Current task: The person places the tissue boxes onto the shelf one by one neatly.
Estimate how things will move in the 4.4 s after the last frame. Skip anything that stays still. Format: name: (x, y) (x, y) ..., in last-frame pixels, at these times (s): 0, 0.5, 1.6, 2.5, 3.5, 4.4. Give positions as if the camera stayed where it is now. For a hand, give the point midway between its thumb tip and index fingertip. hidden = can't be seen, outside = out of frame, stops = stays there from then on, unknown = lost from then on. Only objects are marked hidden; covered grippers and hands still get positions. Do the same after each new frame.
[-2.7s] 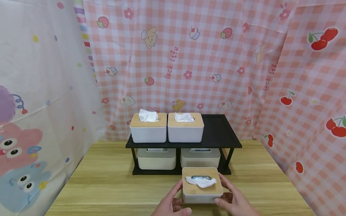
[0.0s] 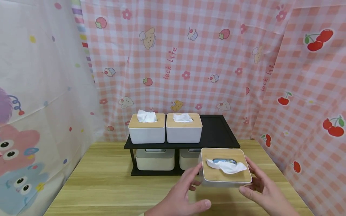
white tissue box with wooden lid: (225, 167) (231, 157) (226, 139) (224, 137) (222, 132) hidden
left hand: (203, 176) (209, 167) (210, 142) (212, 150) (216, 149) unknown
right hand: (238, 168) (244, 160) (237, 137) stops

